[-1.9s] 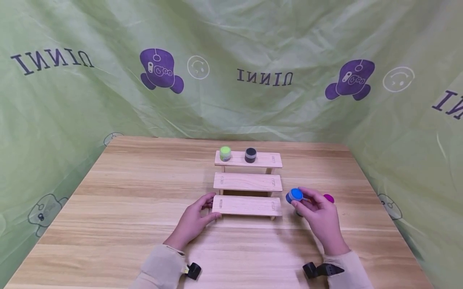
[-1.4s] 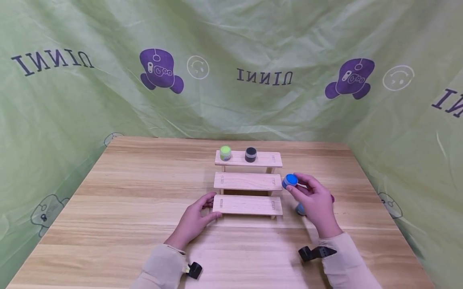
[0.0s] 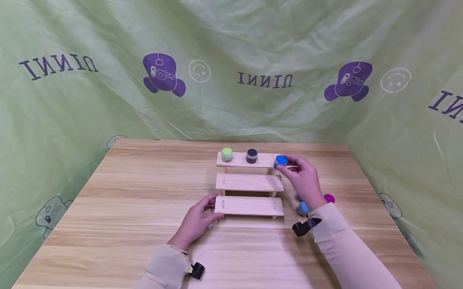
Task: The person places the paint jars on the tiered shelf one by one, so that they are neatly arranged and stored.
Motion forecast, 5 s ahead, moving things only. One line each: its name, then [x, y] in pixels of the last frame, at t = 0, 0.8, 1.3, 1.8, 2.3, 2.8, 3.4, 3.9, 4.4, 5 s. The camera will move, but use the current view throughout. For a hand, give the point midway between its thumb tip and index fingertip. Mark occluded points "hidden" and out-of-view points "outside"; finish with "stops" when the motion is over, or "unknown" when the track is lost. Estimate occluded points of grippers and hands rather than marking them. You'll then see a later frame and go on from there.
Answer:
right hand: [281, 161] [278, 157] [277, 156] [277, 158] [282, 163] [289, 174] [298, 182] [308, 190] [315, 194] [327, 198]

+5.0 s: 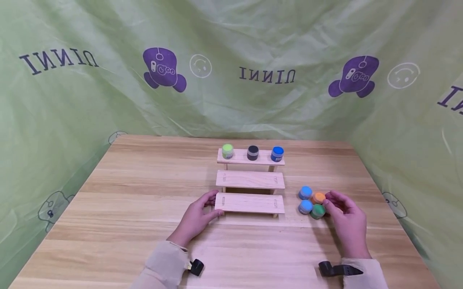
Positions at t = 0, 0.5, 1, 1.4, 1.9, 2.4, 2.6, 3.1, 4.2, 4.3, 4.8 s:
reddish-brown paint jar: hidden hidden [328, 207] [328, 207] [329, 208] [330, 207] [332, 205] [336, 198] [288, 182] [285, 182] [272, 179]
right hand: [330, 196] [330, 198] [333, 202] [331, 206] [331, 207] [332, 208] [334, 205] [337, 199] [290, 182] [287, 182] [273, 179]

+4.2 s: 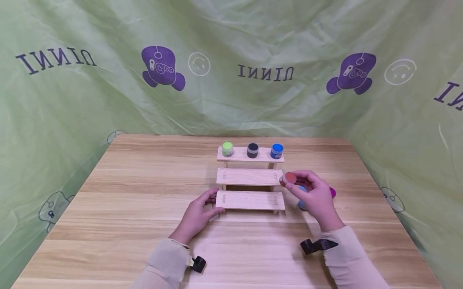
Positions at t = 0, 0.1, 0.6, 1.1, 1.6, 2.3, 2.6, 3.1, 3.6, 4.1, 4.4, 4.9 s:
reddish-brown paint jar: [288, 179] [285, 179] [272, 176] [260, 175] [250, 173] [235, 171] [231, 172] stops
right hand: [290, 179] [286, 179] [273, 176] [260, 174] [250, 173] [235, 171] [230, 172] stops

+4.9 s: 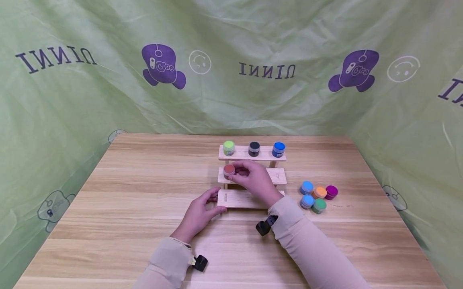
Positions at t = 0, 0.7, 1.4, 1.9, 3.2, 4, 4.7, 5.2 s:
right hand: [229, 172] [239, 174] [249, 176] [256, 177] [264, 180] [281, 176] [311, 173] [325, 172]

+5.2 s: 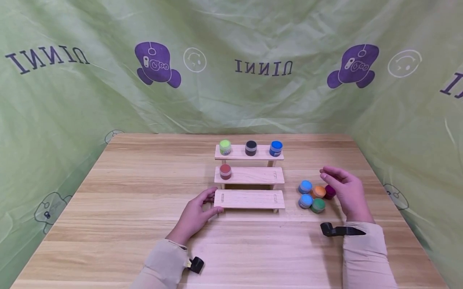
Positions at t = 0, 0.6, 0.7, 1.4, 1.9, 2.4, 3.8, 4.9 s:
magenta paint jar: [329, 192] [329, 192] [329, 192] [329, 192] [330, 190] [334, 188] [315, 174] [301, 172]
right hand: [324, 172] [335, 177] [335, 179] [335, 187] [332, 188] [337, 185] [318, 172] [303, 168]

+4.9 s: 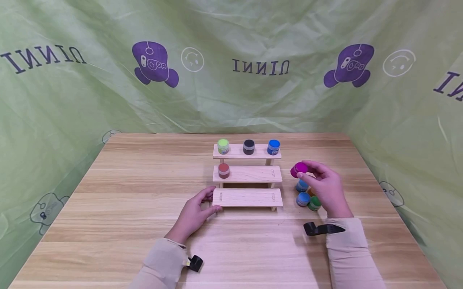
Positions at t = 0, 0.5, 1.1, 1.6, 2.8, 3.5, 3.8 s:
magenta paint jar: [299, 170] [292, 170] [282, 170] [277, 168] [258, 170] [252, 170] [251, 170]
right hand: [301, 167] [293, 169] [283, 168] [277, 167] [258, 169] [250, 169] [250, 169]

